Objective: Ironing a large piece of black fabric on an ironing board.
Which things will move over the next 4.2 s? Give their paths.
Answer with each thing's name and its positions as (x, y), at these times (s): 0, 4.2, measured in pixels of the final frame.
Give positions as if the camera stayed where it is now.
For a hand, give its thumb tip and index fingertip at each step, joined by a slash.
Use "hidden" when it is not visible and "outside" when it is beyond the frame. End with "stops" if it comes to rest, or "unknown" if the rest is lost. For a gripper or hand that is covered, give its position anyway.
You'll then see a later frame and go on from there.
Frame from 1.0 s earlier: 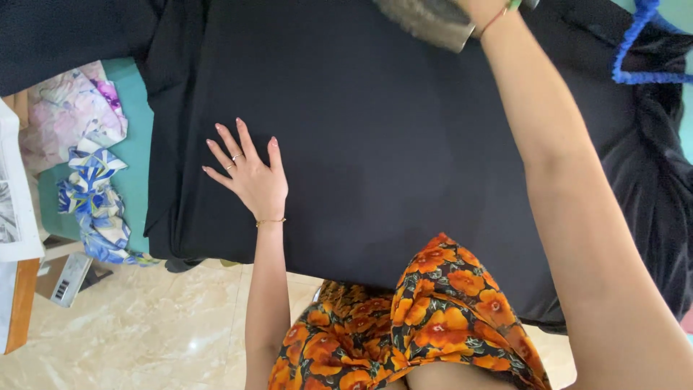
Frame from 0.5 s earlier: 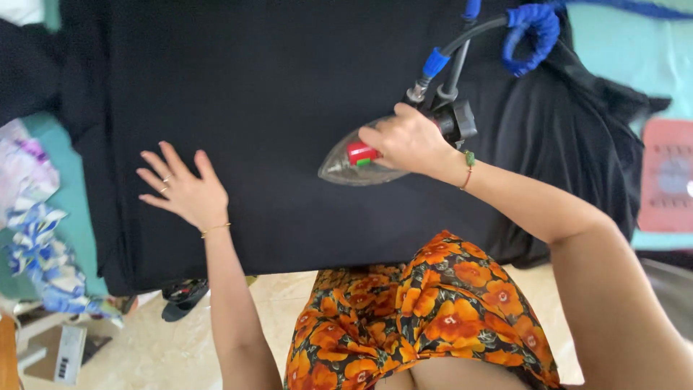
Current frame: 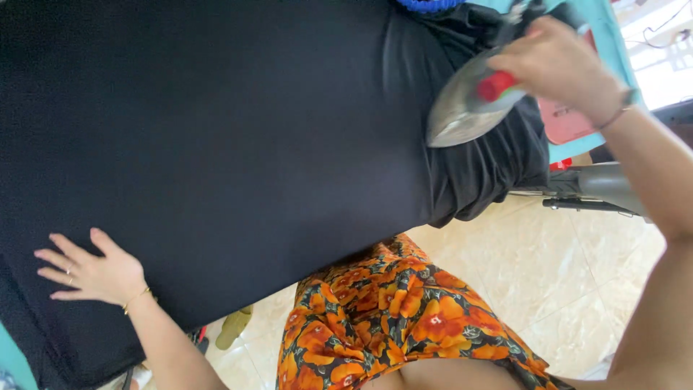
large black fabric: (249, 152) (332, 110)
left hand: (94, 232)/(51, 235) (259, 242)/(260, 236)
right hand: (508, 79)/(496, 70) outside

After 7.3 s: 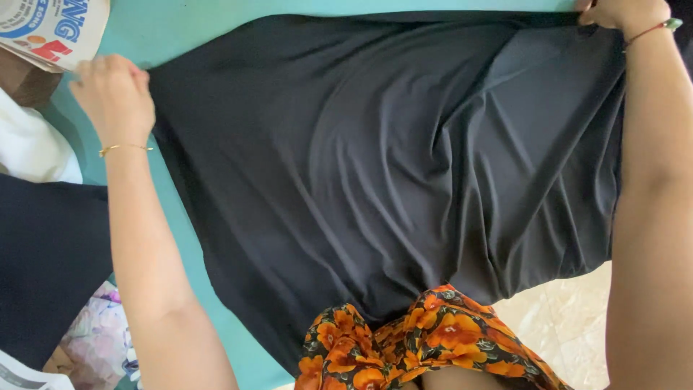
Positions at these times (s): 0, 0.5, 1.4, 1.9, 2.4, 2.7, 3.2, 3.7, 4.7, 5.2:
large black fabric: (401, 163) (380, 152) (435, 179) (449, 200) (453, 215) (454, 213) (432, 204) (397, 171) (423, 194) (431, 211)
left hand: (147, 78)/(141, 83) (113, 54)/(110, 57) (316, 385)/outside outside outside outside (299, 244)/(279, 228) (136, 133)/(103, 119) (274, 276)/(241, 263) (393, 244)/(363, 224)

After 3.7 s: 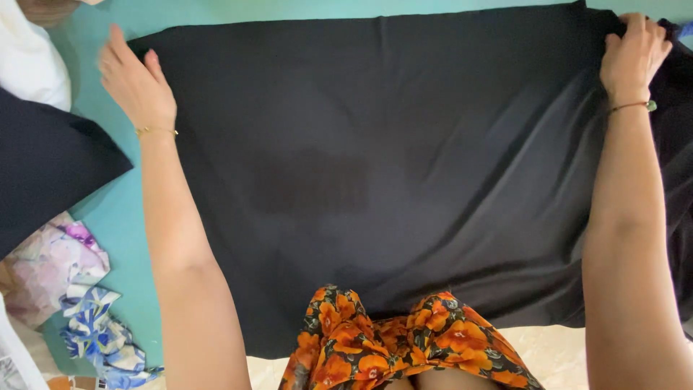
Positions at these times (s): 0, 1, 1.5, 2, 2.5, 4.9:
large black fabric: (401, 168) (416, 187) (303, 219) stops
left hand: (152, 59)/(122, 34) (256, 237)/(227, 216) (378, 236)/(356, 209) (254, 283)/(221, 271) (438, 307)/(429, 273) (393, 278)/(381, 246)
right hand: (613, 42)/(633, 17) (565, 192)/(590, 173) (440, 188)/(455, 161) (583, 264)/(614, 250) (480, 159)/(499, 130) (515, 195)/(511, 169)

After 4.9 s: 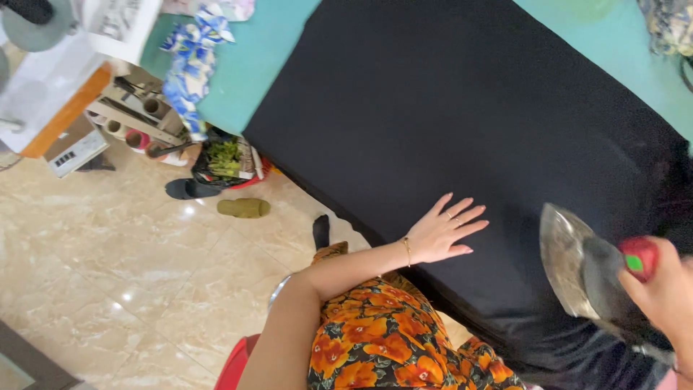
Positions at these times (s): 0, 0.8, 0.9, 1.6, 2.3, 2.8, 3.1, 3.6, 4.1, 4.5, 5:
steam iron with red handle: (601, 276) (470, 180) (469, 176) (530, 93) (480, 160) (541, 89) (528, 106) (505, 134) (502, 105) (435, 185) hidden
left hand: (470, 251)/(484, 220) (355, 119)/(349, 82) (360, 106)/(355, 70) (376, 68)/(372, 34) (375, 56)/(363, 24) (371, 144)/(362, 112) (349, 128)/(338, 95) (335, 100)/(318, 68) (329, 97)/(317, 63) (329, 90)/(319, 57) (337, 93)/(328, 59)
right hand: (622, 273)/(645, 254) (466, 167)/(493, 161) (463, 163)/(493, 163) (537, 62)/(556, 71) (464, 133)/(496, 146) (557, 51)/(560, 50) unknown

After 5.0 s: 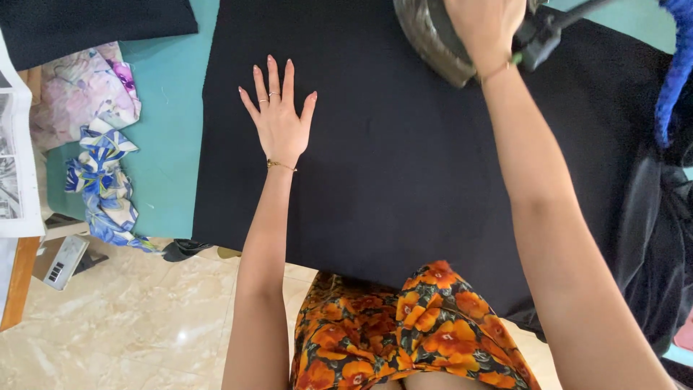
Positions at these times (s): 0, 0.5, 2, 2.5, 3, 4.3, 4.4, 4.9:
steam iron with red handle: hidden hidden (451, 88) (454, 85) (455, 85) (458, 83) (454, 78) (431, 166)
large black fabric: (417, 152) (417, 152) (410, 156) (404, 159) (404, 163) (440, 163) stops
left hand: (313, 93)/(288, 62) (310, 92)/(286, 61) (232, 226)/(233, 219) (226, 217)/(229, 220) (240, 174)/(219, 168) (288, 55)/(273, 27) (283, 48)/(266, 21) (281, 57)/(272, 38)

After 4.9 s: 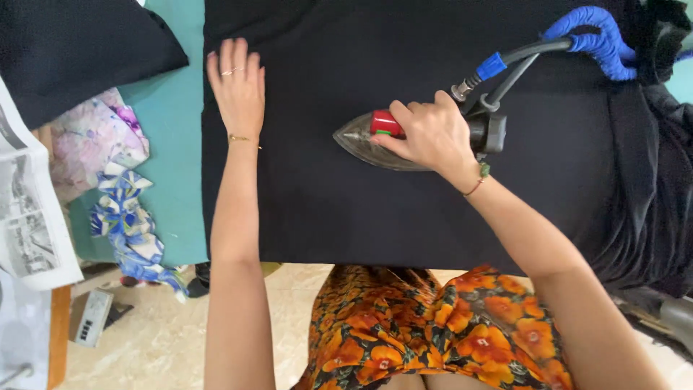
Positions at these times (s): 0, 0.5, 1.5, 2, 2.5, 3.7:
steam iron with red handle: (406, 139) (402, 59) (360, 81) (348, 62) (337, 42) (348, 22)
large black fabric: (422, 135) (422, 135) (422, 135) (376, 76) (379, 89) (405, 110)
left hand: (256, 69)/(244, 53) (270, 49)/(254, 22) outside outside outside (275, 71)/(254, 38)
right hand: (371, 141)/(405, 122) (362, 31)/(399, 18) (331, 81)/(363, 68) unknown

